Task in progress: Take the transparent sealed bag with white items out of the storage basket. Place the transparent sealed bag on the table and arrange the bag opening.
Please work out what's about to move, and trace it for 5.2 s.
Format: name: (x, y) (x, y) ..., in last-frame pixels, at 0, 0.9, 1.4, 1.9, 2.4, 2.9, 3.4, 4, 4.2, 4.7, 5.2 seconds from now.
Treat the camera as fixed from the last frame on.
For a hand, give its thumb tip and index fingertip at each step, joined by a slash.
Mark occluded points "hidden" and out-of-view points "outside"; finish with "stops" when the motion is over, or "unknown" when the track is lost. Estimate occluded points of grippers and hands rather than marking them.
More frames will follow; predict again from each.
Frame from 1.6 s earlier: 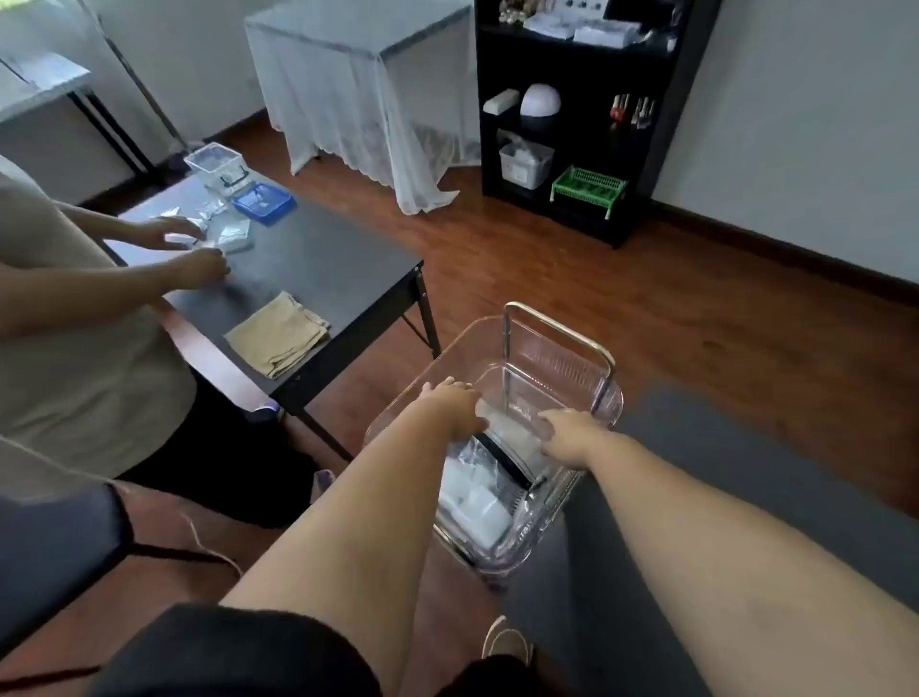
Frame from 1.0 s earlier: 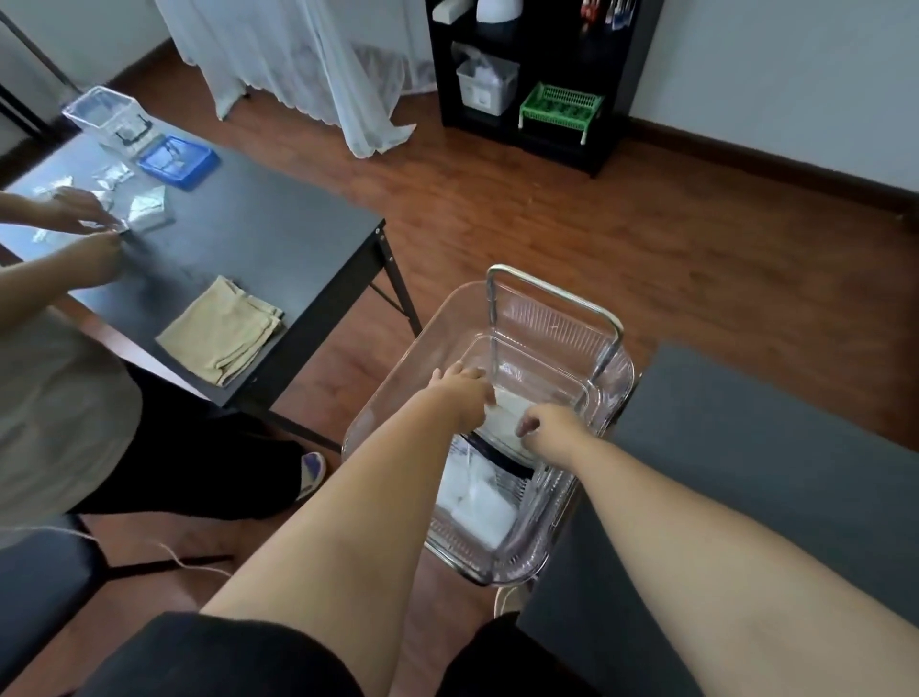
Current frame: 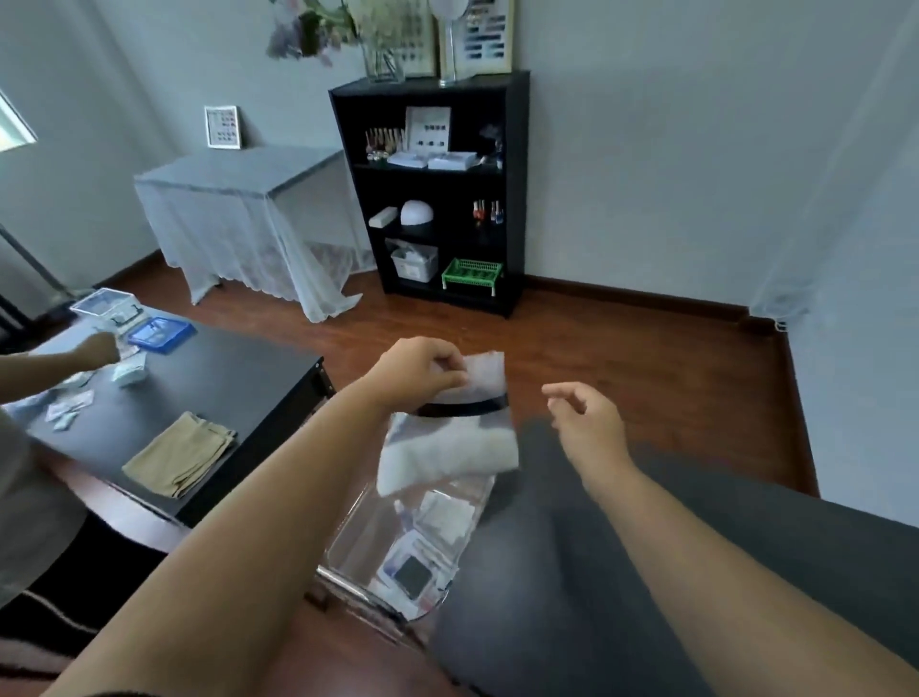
transparent zip bag with white pads: (449, 428) (851, 663) outside (865, 652) outside outside (827, 677) (775, 650) (765, 641) (776, 678) (808, 663)
left hand: (468, 379)/(460, 381) (697, 474)/(708, 490) (863, 578)/(849, 561) (747, 526)/(758, 532) (787, 566)/(807, 564) (802, 569)/(809, 548) (721, 530)/(727, 539) (712, 512)/(715, 510) (695, 514)/(699, 515) (766, 560)/(765, 540) (723, 535)/(726, 539)
right hand: (558, 399)/(541, 390) (821, 555)/(791, 550) (872, 552)/(860, 537) (831, 559)/(885, 563) (817, 600)/(866, 595) (845, 581)/(854, 592) (853, 601)/(870, 618) (813, 585)/(804, 604) (802, 590)/(805, 588) (780, 556)/(786, 557) (806, 563)/(813, 564)

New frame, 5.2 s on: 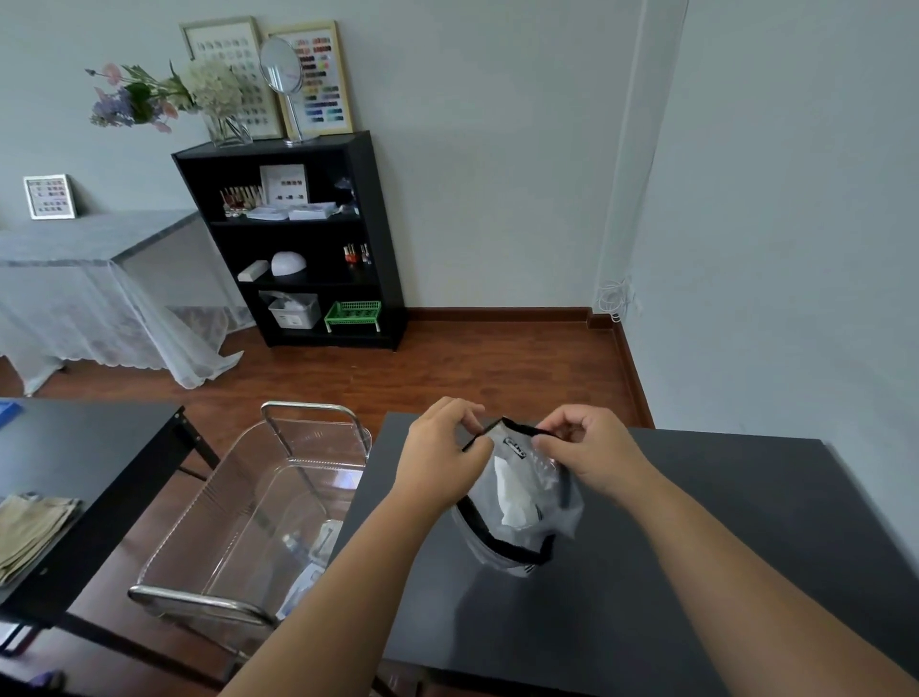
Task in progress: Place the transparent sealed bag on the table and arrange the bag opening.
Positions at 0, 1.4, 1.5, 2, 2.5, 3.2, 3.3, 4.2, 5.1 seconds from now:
transparent zip bag with white pads: (517, 496) (523, 485) (531, 493) (513, 504) (514, 506) (512, 466) (513, 469) (515, 486) (544, 475)
left hand: (479, 438)/(478, 439) (492, 434)/(493, 427) (501, 432)/(505, 423) (480, 446)/(489, 442) (545, 456)/(539, 453) (503, 379)/(501, 388) (506, 386)/(504, 395) (464, 478)/(456, 466) (481, 472)/(480, 460)
right hand: (533, 443)/(535, 441) (545, 448)/(554, 458) (548, 444)/(548, 449) (579, 472)/(572, 473) (558, 427)/(548, 438) (559, 480)/(567, 488) (561, 483)/(567, 488) (588, 425)/(587, 422) (526, 417)/(523, 413)

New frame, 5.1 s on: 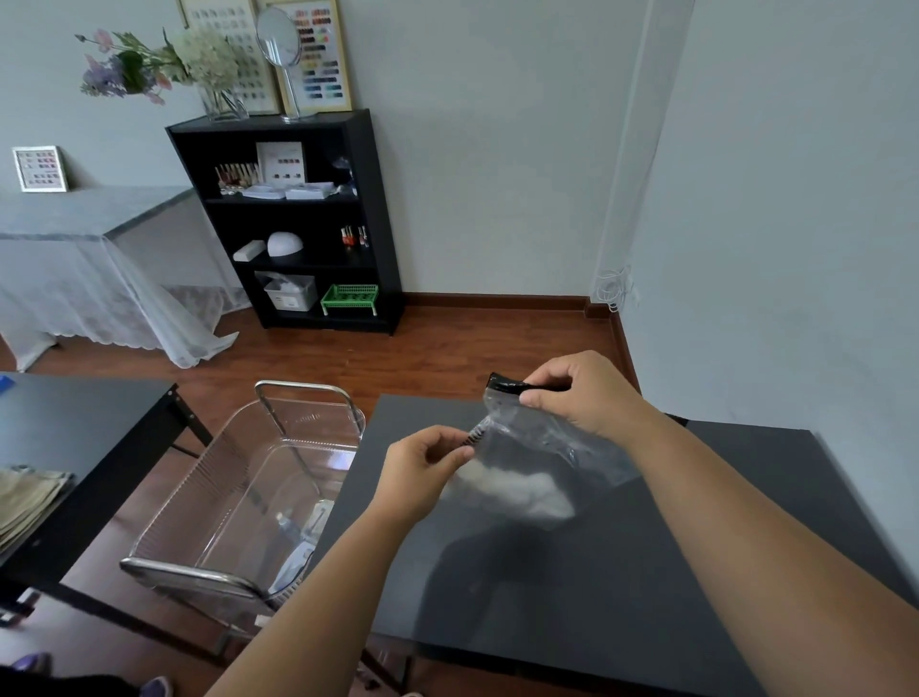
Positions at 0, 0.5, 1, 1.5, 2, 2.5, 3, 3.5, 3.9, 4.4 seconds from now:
transparent zip bag with white pads: (534, 457) (534, 440) (516, 451) (517, 451) (502, 441) (487, 457) (483, 459) (491, 456) (502, 453) (517, 455)
left hand: (473, 452)/(471, 441) (474, 460)/(468, 453) (482, 384)/(485, 385) (483, 390)/(482, 387) (456, 379)/(452, 397) (410, 409)/(410, 398) (478, 411)/(465, 408) (488, 404)/(480, 407) (503, 401)/(497, 402) (517, 404)/(509, 406)
right hand: (518, 399)/(516, 394) (538, 374)/(535, 359) (503, 396)/(510, 400) (503, 399)/(512, 402) (532, 411)/(555, 415) (565, 420)/(575, 420) (552, 418)/(557, 416) (547, 418)/(554, 415) (536, 415)/(541, 413) (528, 408)/(535, 412)

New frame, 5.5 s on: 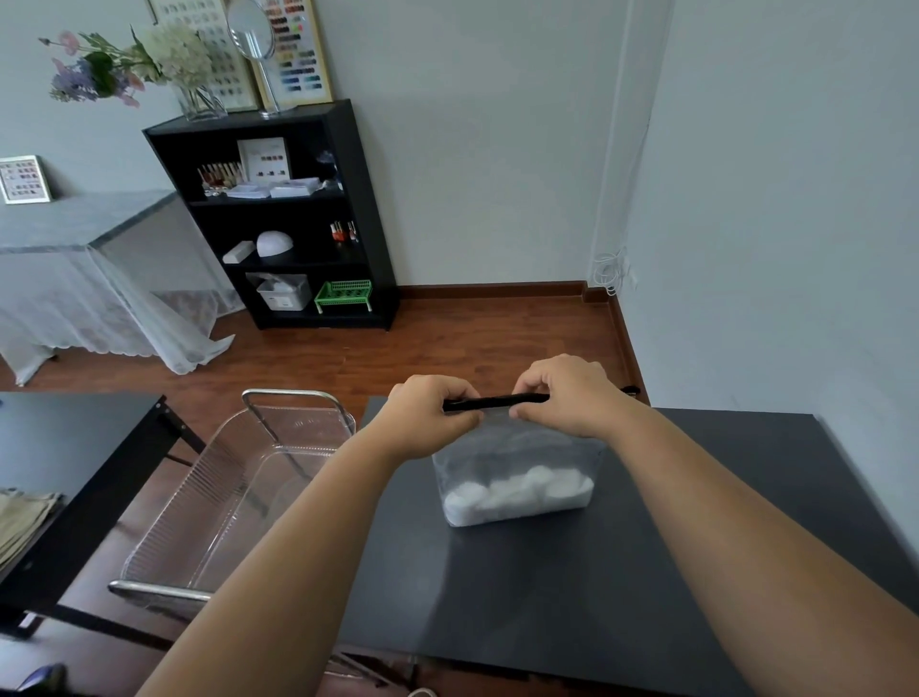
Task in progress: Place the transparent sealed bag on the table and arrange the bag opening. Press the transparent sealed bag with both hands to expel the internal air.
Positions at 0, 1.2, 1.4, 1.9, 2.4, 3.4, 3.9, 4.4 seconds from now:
transparent zip bag with white pads: (517, 460) (488, 474) (497, 489) (504, 501) (499, 510) stops
left hand: (483, 415)/(480, 417) (403, 444)/(398, 447) (404, 436)/(407, 431) (442, 435)/(421, 405) (484, 495)/(474, 464) (487, 504)/(480, 470) (478, 513)/(457, 472) (479, 462)/(470, 435)
right hand: (505, 407)/(511, 406) (597, 433)/(602, 440) (600, 420)/(614, 430) (584, 423)/(585, 416) (509, 497)/(519, 458) (511, 506)/(507, 471) (520, 501)/(526, 466) (512, 467)/(518, 435)

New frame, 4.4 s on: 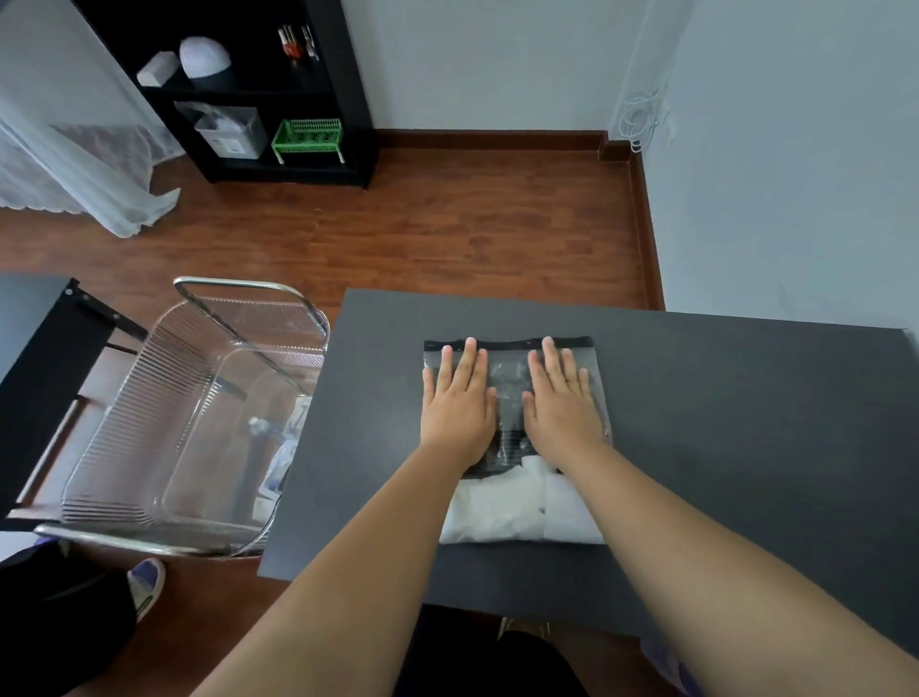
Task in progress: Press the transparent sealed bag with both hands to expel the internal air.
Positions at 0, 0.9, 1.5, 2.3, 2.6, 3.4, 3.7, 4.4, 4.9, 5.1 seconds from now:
transparent zip bag with white pads: (514, 438) (514, 437) (518, 438) (497, 449) stops
left hand: (489, 384)/(477, 347) (505, 388)/(498, 345) (464, 376)/(452, 345) (490, 393)/(485, 356) (493, 397)/(487, 359) (488, 388)/(487, 360) (471, 387)/(473, 360) (435, 403)/(413, 376) (431, 399)/(402, 370) (465, 420)/(443, 377)
right hand: (529, 388)/(537, 348) (523, 383)/(513, 349) (566, 386)/(567, 348) (521, 392)/(507, 361) (513, 391)/(503, 362) (515, 388)/(504, 365) (524, 391)/(516, 363) (543, 394)/(560, 356) (546, 391)/(567, 352) (494, 414)/(506, 366)

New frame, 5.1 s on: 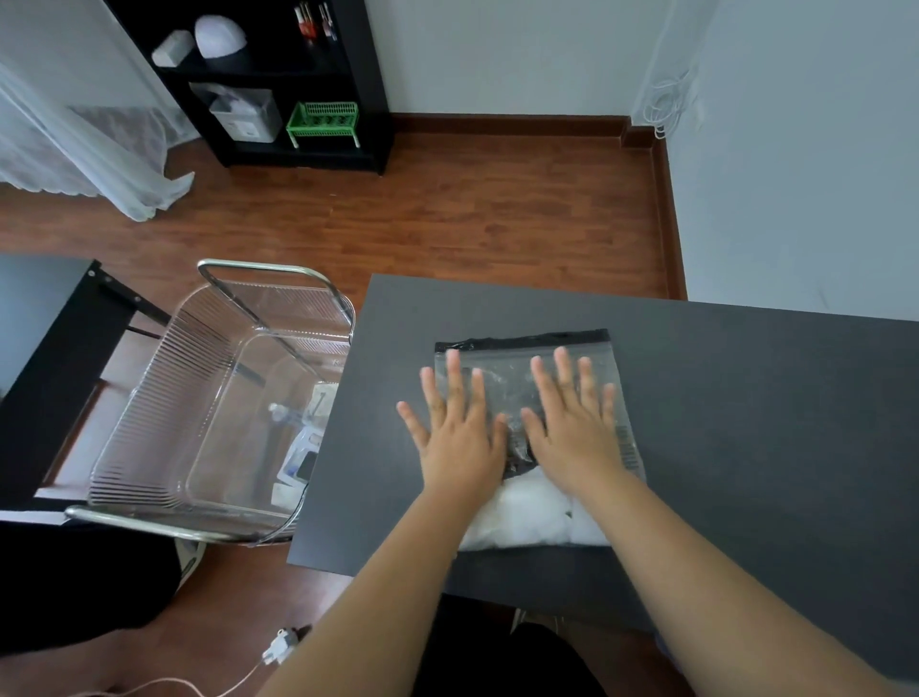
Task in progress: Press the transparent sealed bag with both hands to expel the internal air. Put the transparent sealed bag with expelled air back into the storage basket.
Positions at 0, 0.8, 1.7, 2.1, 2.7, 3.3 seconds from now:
transparent zip bag with white pads: (528, 437) (537, 447) (495, 438) (427, 433) (251, 399) (270, 402)
left hand: (498, 410)/(475, 365) (444, 447)/(405, 392) (396, 469)/(399, 493) (344, 459)/(355, 484) (162, 413)/(171, 420) (212, 448)/(217, 409)
right hand: (528, 405)/(540, 356) (626, 435)/(634, 394) (589, 438)/(595, 476) (498, 429)/(500, 457) (304, 417)/(320, 369) (258, 466)/(287, 421)

